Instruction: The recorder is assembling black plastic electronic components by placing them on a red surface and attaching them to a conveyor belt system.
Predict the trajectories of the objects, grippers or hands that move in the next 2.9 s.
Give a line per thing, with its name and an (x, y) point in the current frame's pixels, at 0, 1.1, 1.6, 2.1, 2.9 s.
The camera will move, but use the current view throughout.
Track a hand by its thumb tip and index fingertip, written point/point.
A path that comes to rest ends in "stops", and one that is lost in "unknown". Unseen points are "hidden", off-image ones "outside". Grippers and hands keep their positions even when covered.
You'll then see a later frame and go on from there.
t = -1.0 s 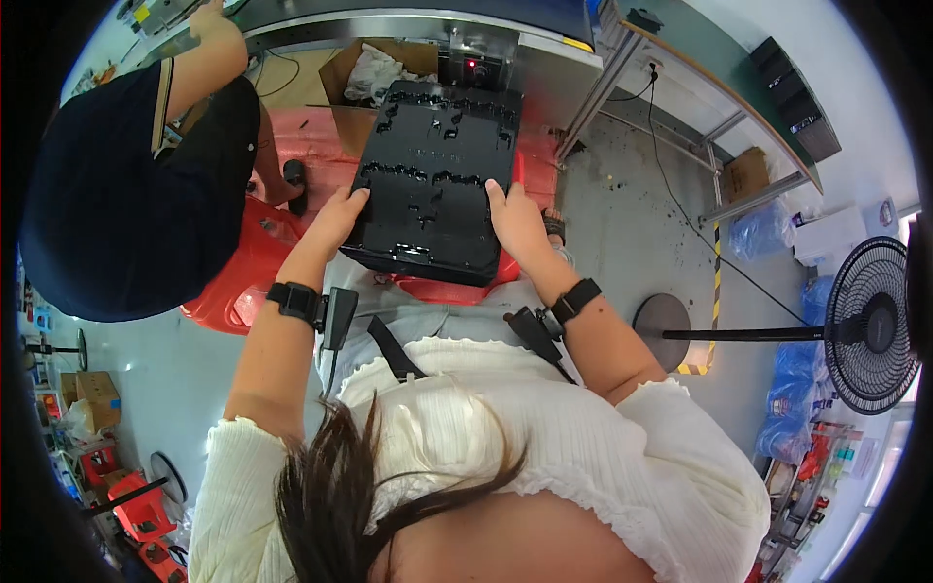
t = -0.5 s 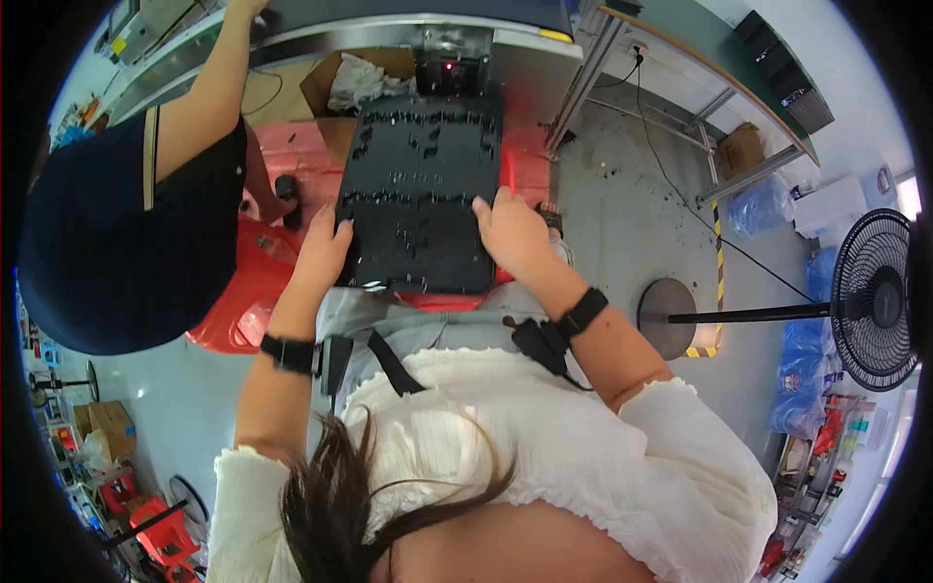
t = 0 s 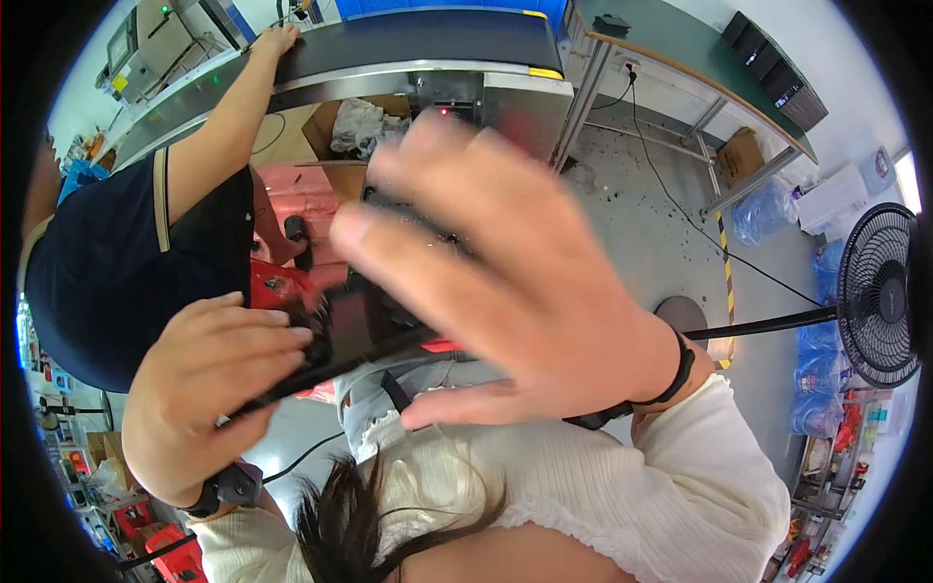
black molded plastic tray stack: (430, 240) (435, 236) (437, 233) (447, 247) (448, 254)
left hand: (251, 400)/(267, 352) (374, 227)/(380, 231) (392, 230)/(395, 223) (416, 264)/(405, 251) (415, 283)/(399, 254)
right hand: (424, 372)/(397, 236) (489, 237)/(514, 219) (481, 240)/(486, 229) (496, 260)/(494, 247) outside

